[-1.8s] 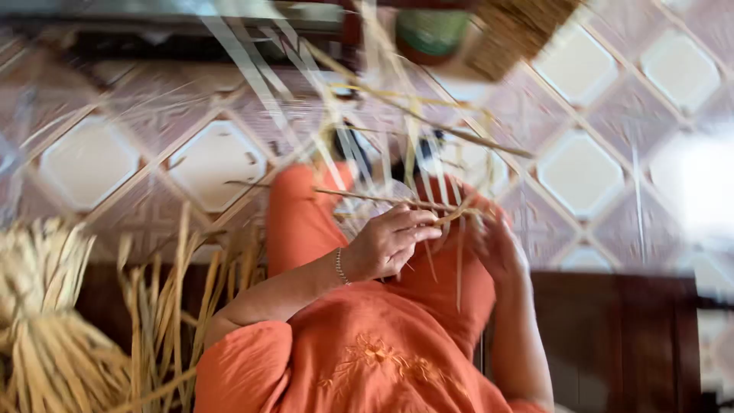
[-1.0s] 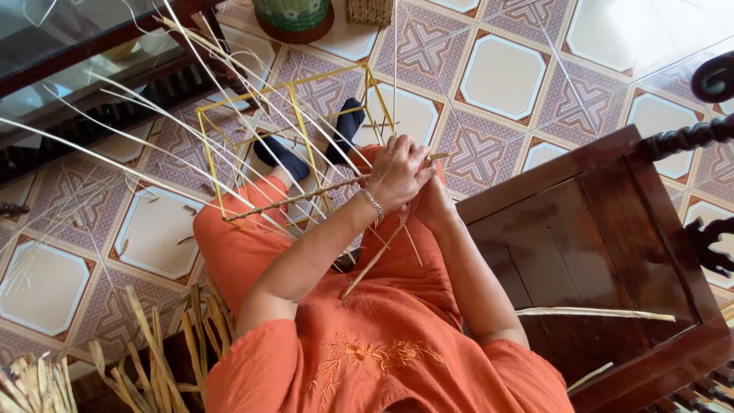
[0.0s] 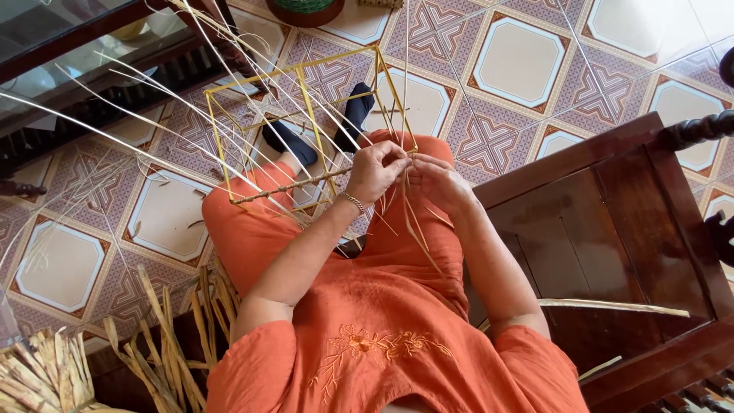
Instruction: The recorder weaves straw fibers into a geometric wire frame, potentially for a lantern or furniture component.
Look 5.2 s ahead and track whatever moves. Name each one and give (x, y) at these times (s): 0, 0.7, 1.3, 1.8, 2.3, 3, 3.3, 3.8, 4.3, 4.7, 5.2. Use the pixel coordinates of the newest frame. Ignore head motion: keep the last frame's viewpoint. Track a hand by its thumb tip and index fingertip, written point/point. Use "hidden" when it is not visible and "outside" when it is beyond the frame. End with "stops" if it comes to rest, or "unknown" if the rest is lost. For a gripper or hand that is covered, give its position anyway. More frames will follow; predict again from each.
short dried straw strand: (413, 218) (430, 215) (404, 212) (398, 210) (394, 196) (402, 201) (479, 185) (452, 82) (392, 113) (399, 130) (404, 165)
left hand: (409, 161)/(406, 160) (403, 148)/(395, 149) (403, 157)/(395, 150) (401, 154)/(399, 154) (403, 153)/(395, 156) (401, 154)/(395, 151) (400, 155)/(401, 152) (403, 154)/(397, 136) (400, 159)/(401, 159) stops
right hand: (420, 159)/(405, 157) (414, 172)/(402, 159) (405, 184)/(399, 191) (404, 175)/(396, 170) (398, 167)/(394, 163) (402, 175)/(399, 175) (437, 168)/(437, 164) (401, 97)/(419, 97) (436, 94)/(440, 94) (407, 175)/(412, 157) (410, 175)/(415, 173)

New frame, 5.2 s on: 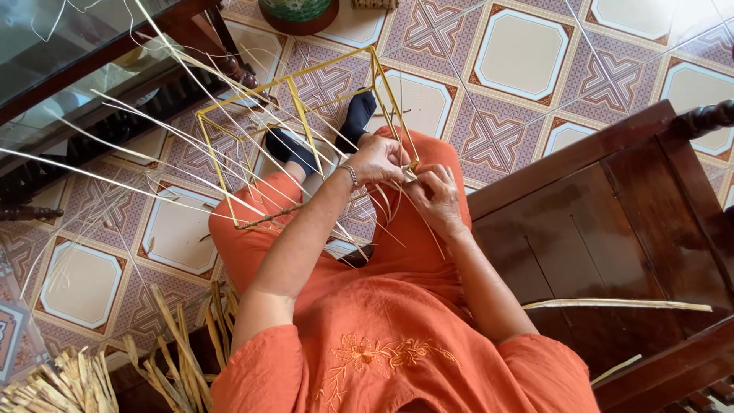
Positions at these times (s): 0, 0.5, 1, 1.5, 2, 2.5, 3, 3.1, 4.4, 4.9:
short dried straw strand: (407, 172) (433, 194) (461, 183) (431, 75) (396, 129) (438, 165) (443, 82) (433, 77) (457, 158) (401, 128)
left hand: (407, 178)/(407, 166) (410, 172)/(400, 157) (410, 161)/(402, 161) (408, 161)/(408, 151) (406, 164)/(408, 160) (413, 162)/(410, 150) (413, 164)/(412, 150) (410, 157)/(410, 154) (417, 158)/(411, 156) (420, 157)/(412, 161)
right hand: (414, 183)/(419, 180) (430, 176)/(430, 171) (437, 171)/(442, 171) (398, 109)/(405, 110) (440, 149)/(442, 148) (440, 169)/(440, 172) (398, 115)/(408, 112) (396, 124)/(403, 117) (443, 160)/(444, 155) (396, 138)/(391, 121)

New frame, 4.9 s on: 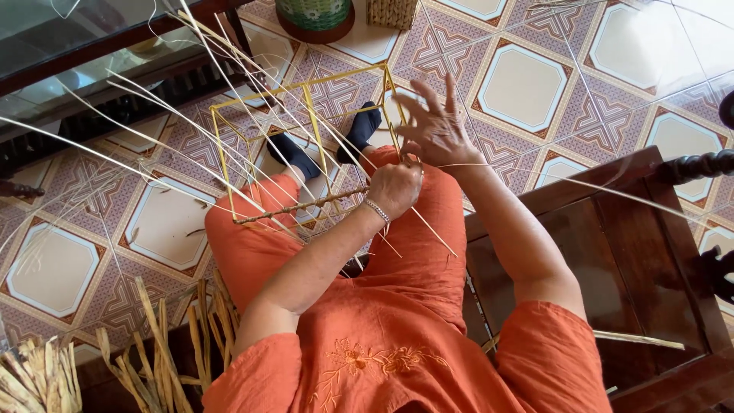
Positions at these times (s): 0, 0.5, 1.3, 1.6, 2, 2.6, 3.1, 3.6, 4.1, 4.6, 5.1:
yellow wire frame with thin white ribs: (315, 142) (313, 145) (314, 149) (314, 145) (318, 145) (292, 167) (292, 167) (316, 157) (297, 161) (301, 156) (303, 153)
short dried straw strand: (407, 143) (418, 164) (426, 179) (434, 175) (432, 170) hidden hidden hidden hidden hidden hidden
long dried straw strand: hidden hidden hidden hidden hidden hidden (210, 308) (312, 290) (302, 285) (325, 261) (284, 219)
left hand: (420, 174)/(412, 177) (420, 179)/(419, 178) (419, 176)/(414, 178) (410, 152)/(408, 157) (323, 194)/(325, 189) (214, 304)/(209, 301) (206, 254)/(197, 257) (239, 214)/(234, 229) (251, 189)/(236, 188) (250, 210)/(252, 211) (200, 252)/(191, 266)
right hand: (401, 153)/(398, 136) (423, 167)/(418, 150) (434, 179)/(424, 168) (432, 181)/(430, 174) (428, 176)/(430, 165) (422, 172)/(427, 154) (318, 248)/(309, 239) (288, 202)/(281, 203) (256, 230)/(275, 234) (261, 217)/(281, 221) (265, 219)/(264, 208)

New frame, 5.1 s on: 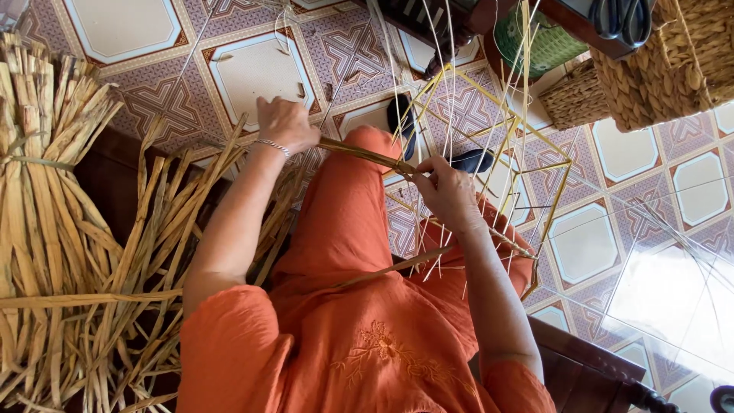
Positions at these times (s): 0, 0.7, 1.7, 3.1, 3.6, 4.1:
yellow wire frame with thin white ribs: (484, 161) (489, 161) (503, 177) stops
long dried straw strand: (419, 189) (413, 184) (444, 221) (467, 209) (515, 228) (490, 231)
left hand: (313, 135)/(297, 138) (394, 177)/(399, 148) (424, 193)/(431, 179) (433, 213)/(437, 202) (435, 190)/(446, 183) (435, 200)/(436, 192)
right hand: (417, 178)/(423, 169) (402, 149)/(410, 138) (452, 180)/(459, 186) (501, 198)/(494, 189) (502, 215)/(502, 224) (453, 201)/(468, 207)

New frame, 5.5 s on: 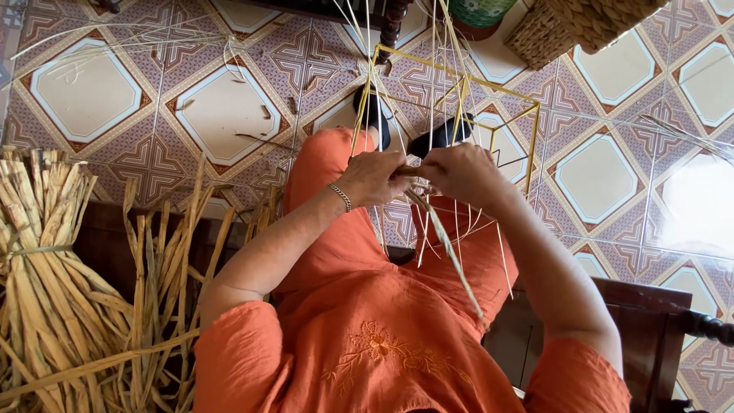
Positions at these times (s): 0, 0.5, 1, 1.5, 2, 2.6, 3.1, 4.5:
long dried straw strand: (424, 201) (434, 208) (434, 212) (435, 211) (430, 213) (428, 211) (420, 209) (429, 192)
left hand: (411, 193)/(395, 177) (403, 174)/(397, 168) (395, 160)/(396, 157) (388, 163)/(393, 162) (399, 167)/(396, 160) (394, 154)/(395, 157) (392, 155)/(387, 117) (411, 181)/(406, 172)
right hand: (428, 166)/(433, 174) (414, 175)/(437, 176) (444, 181)/(443, 153) (476, 167)/(460, 171) (510, 169)/(496, 164) (435, 165)/(438, 165) (415, 198)/(424, 189) (425, 178)/(439, 174)

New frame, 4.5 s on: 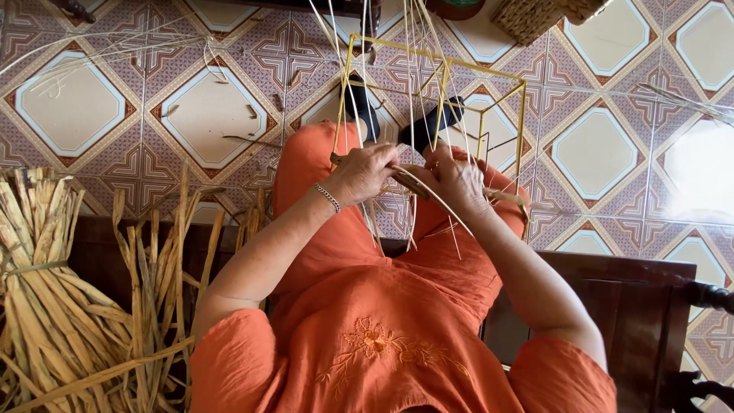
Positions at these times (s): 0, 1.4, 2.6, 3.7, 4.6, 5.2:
yellow wire frame with thin white ribs: (432, 118) (436, 119) (414, 123) (429, 122) (441, 127) (440, 127)
long dried straw strand: (419, 181) (419, 182) (382, 174) (443, 217) (416, 192) (457, 230)
long dried straw strand: hidden hidden hidden hidden (458, 219) (576, 239)
left hand: (399, 172)/(394, 163) (408, 173)/(415, 165) (198, 173)/(167, 156) (409, 168)/(403, 160) (410, 180)/(412, 172) (416, 169)/(418, 126)

